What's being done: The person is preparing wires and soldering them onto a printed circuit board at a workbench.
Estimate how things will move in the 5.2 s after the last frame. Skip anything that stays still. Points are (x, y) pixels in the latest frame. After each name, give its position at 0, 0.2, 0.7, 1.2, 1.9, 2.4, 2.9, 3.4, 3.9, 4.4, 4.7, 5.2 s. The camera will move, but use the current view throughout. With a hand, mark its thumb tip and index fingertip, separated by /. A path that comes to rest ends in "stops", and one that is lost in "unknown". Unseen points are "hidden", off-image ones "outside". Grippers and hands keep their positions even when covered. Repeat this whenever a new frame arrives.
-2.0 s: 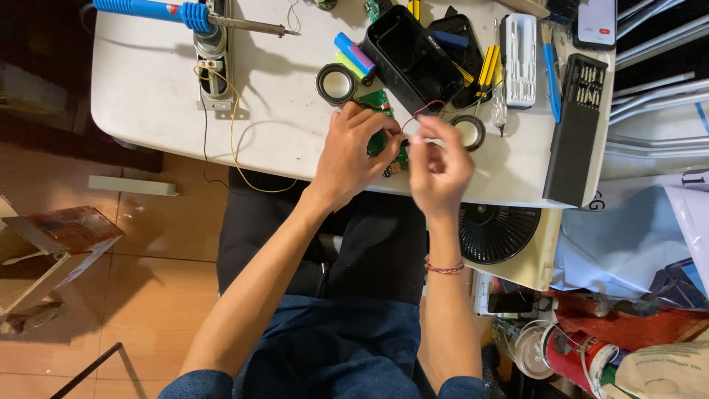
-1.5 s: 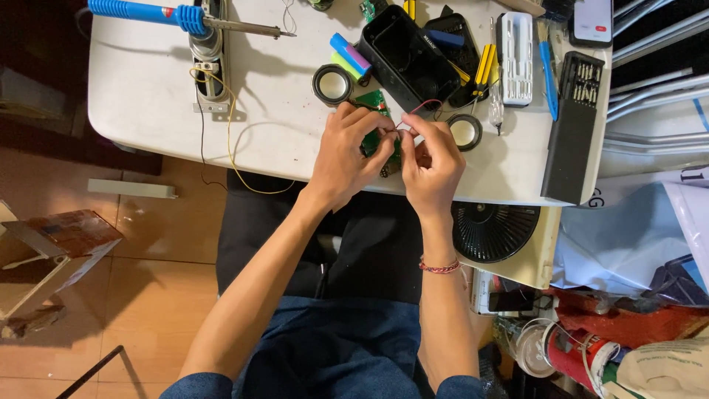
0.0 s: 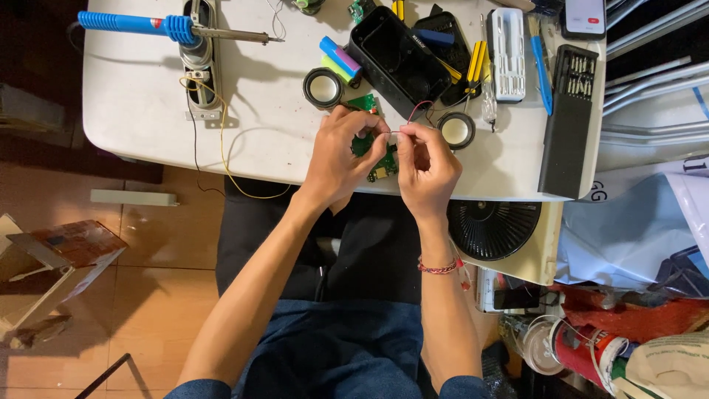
thin red and black wire pair: (413, 112) (409, 115) (409, 113) (411, 112) (412, 112) (409, 115) (393, 132) stops

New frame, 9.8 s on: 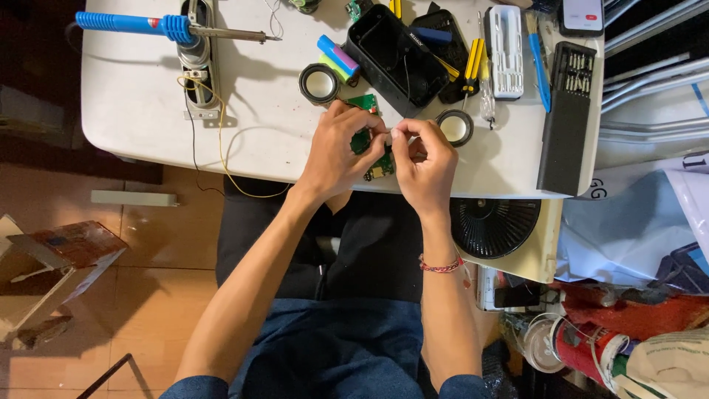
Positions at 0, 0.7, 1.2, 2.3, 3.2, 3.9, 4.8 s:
thin red and black wire pair: (392, 131) (394, 130) (392, 128) (400, 124) (386, 129) (381, 126) (375, 126)
green printed circuit board: (368, 139) (368, 139) (368, 139) (369, 136) (364, 136) (359, 134) (351, 134)
left hand: (383, 134)/(384, 134) (384, 135)/(386, 133) (382, 130)/(382, 129) (386, 136)/(383, 136) (380, 132)/(381, 132) (375, 127)/(375, 125) (367, 127)/(369, 126)
right hand: (399, 129)/(395, 130) (400, 130)/(397, 133) (398, 132)/(392, 135) (393, 138)/(392, 137) (390, 129)/(391, 136) (388, 118)/(395, 136) (381, 121)/(394, 134)

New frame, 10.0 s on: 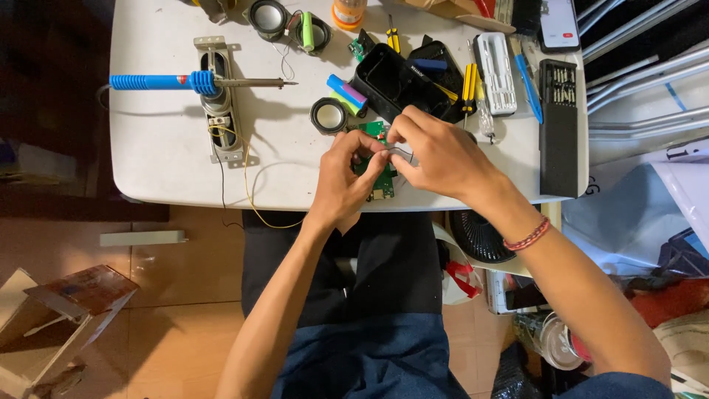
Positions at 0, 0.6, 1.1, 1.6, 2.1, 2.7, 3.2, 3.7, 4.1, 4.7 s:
left hand: (385, 154)/(382, 152) (393, 155)/(392, 152) (391, 152)/(388, 155) (388, 150)/(387, 155) (387, 151)/(388, 157) (396, 157)/(395, 159) (394, 155)/(393, 159) (398, 163)/(399, 156) (394, 160)/(395, 156) (393, 154)/(392, 154)
right hand: (392, 155)/(400, 147) (400, 160)/(405, 172) (403, 159)/(415, 161) (410, 141)/(415, 160) (410, 137)/(414, 163) (404, 163)/(416, 165) (408, 155)/(417, 166) (407, 158)/(410, 163) (404, 153)/(408, 161) (402, 151)/(413, 164)

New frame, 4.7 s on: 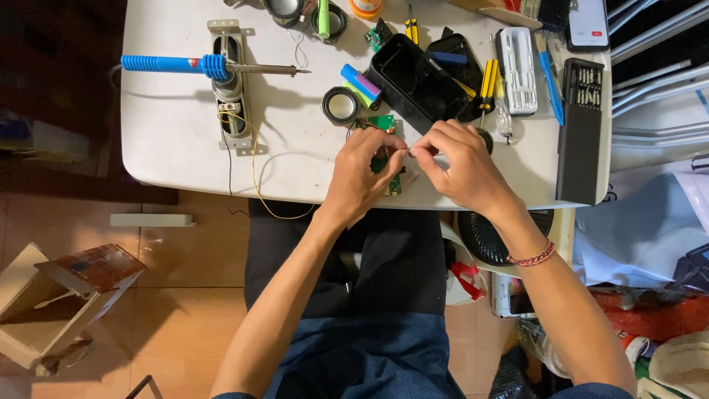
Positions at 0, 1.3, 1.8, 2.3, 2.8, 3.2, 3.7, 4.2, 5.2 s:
right hand: (413, 147)/(423, 160) (420, 148)/(419, 151) (407, 153)/(418, 165) (405, 153)/(414, 164) (408, 155)/(417, 167) (406, 156)/(412, 166) (412, 150)/(408, 154) (412, 156)/(413, 163) (408, 151)/(405, 155)

